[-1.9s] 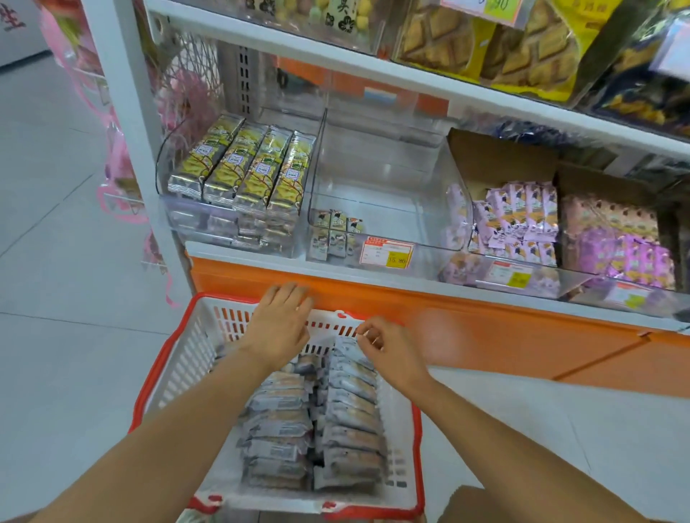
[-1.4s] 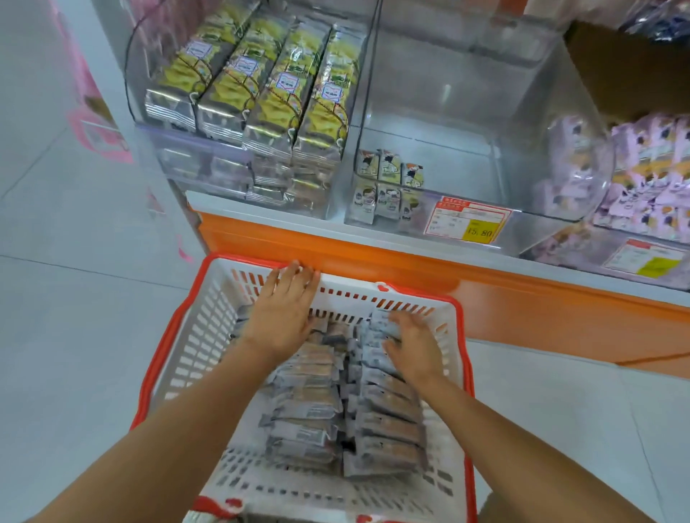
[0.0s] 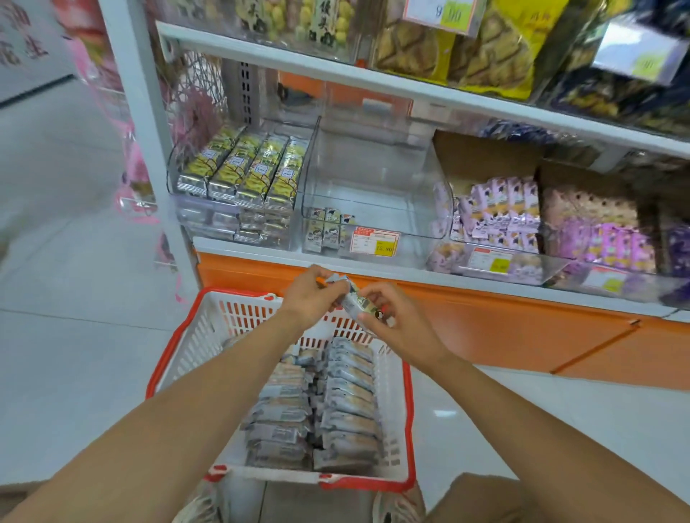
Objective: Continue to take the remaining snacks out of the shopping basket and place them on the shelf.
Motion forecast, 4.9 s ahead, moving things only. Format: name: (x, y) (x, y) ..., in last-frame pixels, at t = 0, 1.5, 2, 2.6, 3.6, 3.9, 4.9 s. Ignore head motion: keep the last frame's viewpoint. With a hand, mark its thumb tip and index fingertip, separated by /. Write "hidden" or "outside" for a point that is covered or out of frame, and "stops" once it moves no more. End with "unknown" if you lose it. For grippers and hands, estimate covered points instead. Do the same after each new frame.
small white-green snack packet: (356, 301) (360, 224) stops
small white-green snack packet: hidden hidden hidden (343, 381) (348, 311) (347, 308) (375, 222)
left hand: (347, 283)/(336, 281) (304, 258)/(319, 215) (296, 299)/(305, 272) (284, 326)/(298, 285) (327, 289)/(331, 304) (339, 282)/(336, 294) (314, 256)/(325, 213)
right hand: (359, 314)/(359, 295) (362, 224)/(361, 220) (341, 281)/(335, 278) (337, 391)/(339, 378) (356, 322)/(363, 298) (356, 321)/(366, 309) (378, 221)/(385, 220)

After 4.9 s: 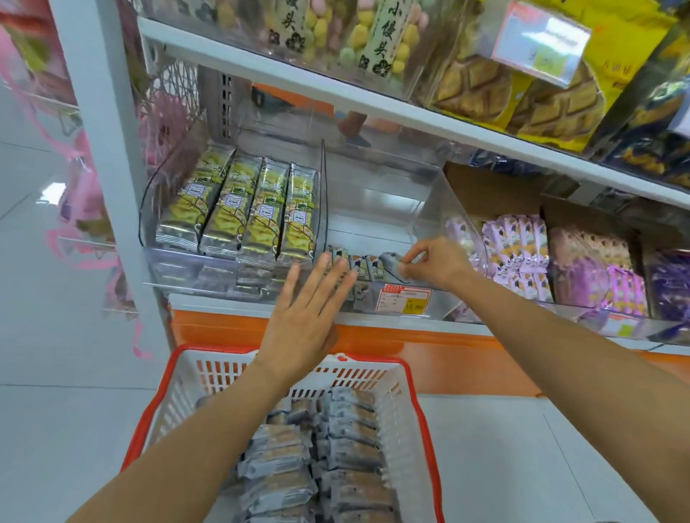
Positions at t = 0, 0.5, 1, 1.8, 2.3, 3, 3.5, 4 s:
small white-green snack packet: hidden hidden hidden (344, 443) (364, 422) (407, 367) (430, 256) (410, 267)
left hand: (332, 315)/(348, 266) (334, 315)/(350, 266) (334, 352)/(348, 310) (300, 403)/(313, 353) (318, 387)/(320, 358) (396, 328)/(388, 327) (339, 331)/(357, 276) (335, 329)/(357, 274)
right hand: (398, 265)/(404, 264) (400, 273)/(399, 277) (406, 285)/(397, 276) (344, 449)/(340, 430) (367, 416)/(378, 397) (423, 381)/(424, 366) (439, 252)/(440, 246) (418, 271)/(426, 269)

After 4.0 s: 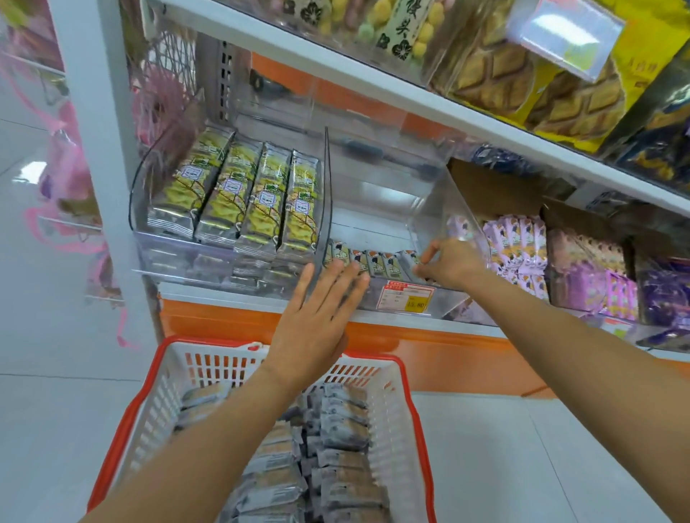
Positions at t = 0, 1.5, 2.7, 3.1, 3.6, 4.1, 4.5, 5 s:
small white-green snack packet: hidden (345, 427) (358, 391) (379, 387) (451, 301) (438, 257) (432, 272) (432, 275)
left hand: (333, 325)/(358, 269) (301, 386)/(306, 335) (328, 373)/(315, 370) (365, 358)/(364, 377) (374, 314)/(376, 276) (334, 324)/(362, 267) (337, 313)/(365, 269) (337, 312)/(365, 268)
right hand: (418, 268)/(426, 267) (353, 423)/(348, 410) (370, 402)/(376, 381) (392, 410)/(399, 394) (463, 317)/(467, 303) (442, 254)/(450, 257) (427, 275)/(433, 273) (429, 277)/(442, 279)

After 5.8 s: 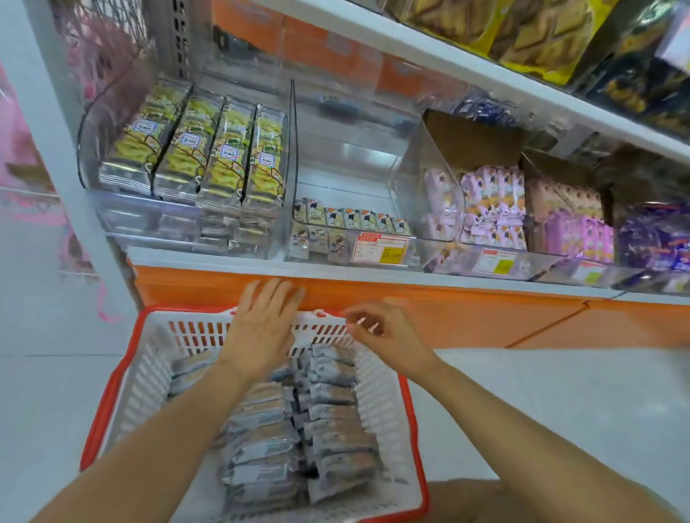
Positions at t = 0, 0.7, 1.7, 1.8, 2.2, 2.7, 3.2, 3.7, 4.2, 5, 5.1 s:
small white-green snack packet: hidden (331, 417) (362, 327) (362, 323) (406, 205) (392, 188) (385, 196) (386, 194) (394, 197) stops
left hand: (281, 331)/(292, 291) (265, 368)/(269, 312) (344, 301)/(343, 295) (349, 292)/(345, 286) (324, 247)/(329, 209) (296, 256)/(316, 210) (302, 255)/(321, 211) (299, 259)/(320, 210) (314, 330)/(331, 284) (264, 374)/(274, 320) (268, 372)/(275, 317)
right hand: (348, 326)/(340, 316) (326, 447)/(324, 422) (374, 350)/(375, 331) (375, 350)/(376, 329) (423, 222)/(427, 212) (396, 191)/(400, 197) (396, 205)/(396, 211) (396, 195)/(394, 192) (380, 244)/(370, 239) (324, 383)/(327, 356) (323, 382)/(327, 355)

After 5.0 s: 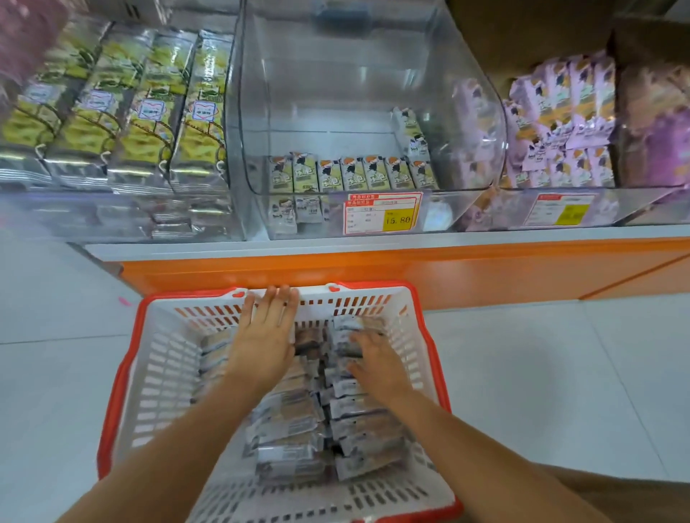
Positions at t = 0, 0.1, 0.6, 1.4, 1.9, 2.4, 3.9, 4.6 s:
small white-green snack packet: (350, 345) (349, 344) (349, 337) (349, 321) (359, 315) (395, 112) (388, 127) (388, 127)
left hand: (280, 355)/(285, 298) (284, 353)/(285, 295) (296, 335)/(292, 286) (322, 312)/(325, 320) (344, 278)/(333, 275) (293, 251)/(302, 186) (308, 301)/(328, 231) (288, 330)/(281, 279)
right hand: (347, 359)/(350, 330) (347, 358)/(350, 328) (356, 357)/(351, 336) (359, 340)/(358, 313) (369, 352)/(363, 319) (397, 124)/(410, 100) (371, 115)/(372, 94) (356, 357)/(353, 340)

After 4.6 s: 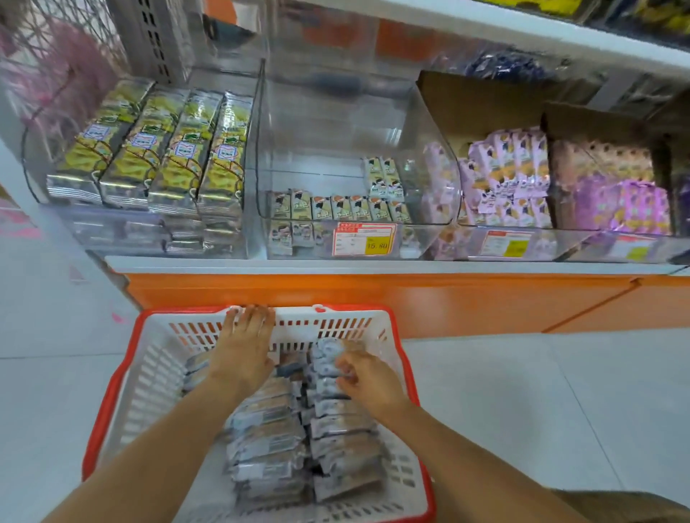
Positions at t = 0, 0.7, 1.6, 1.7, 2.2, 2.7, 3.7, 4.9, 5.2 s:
small white-green snack packet: hidden (329, 373) (382, 196) (388, 169) (353, 162) (347, 167) (358, 174) stops
small white-green snack packet: hidden hidden hidden hidden hidden hidden hidden (333, 400) (337, 373)
left hand: (276, 346)/(272, 298) (273, 353)/(271, 304) (276, 285)/(288, 228) (279, 279)/(289, 214) (276, 264)/(289, 210) (279, 260)/(291, 209) (279, 352)/(293, 298) (264, 355)/(273, 306) (265, 353)/(283, 301)
right hand: (338, 373)/(336, 358) (329, 387)/(322, 362) (404, 220)/(425, 198) (400, 184)/(422, 168) (359, 162)/(371, 158) (346, 182)/(362, 172) (317, 263)/(309, 258) (328, 404)/(330, 386) (345, 373)/(337, 358)

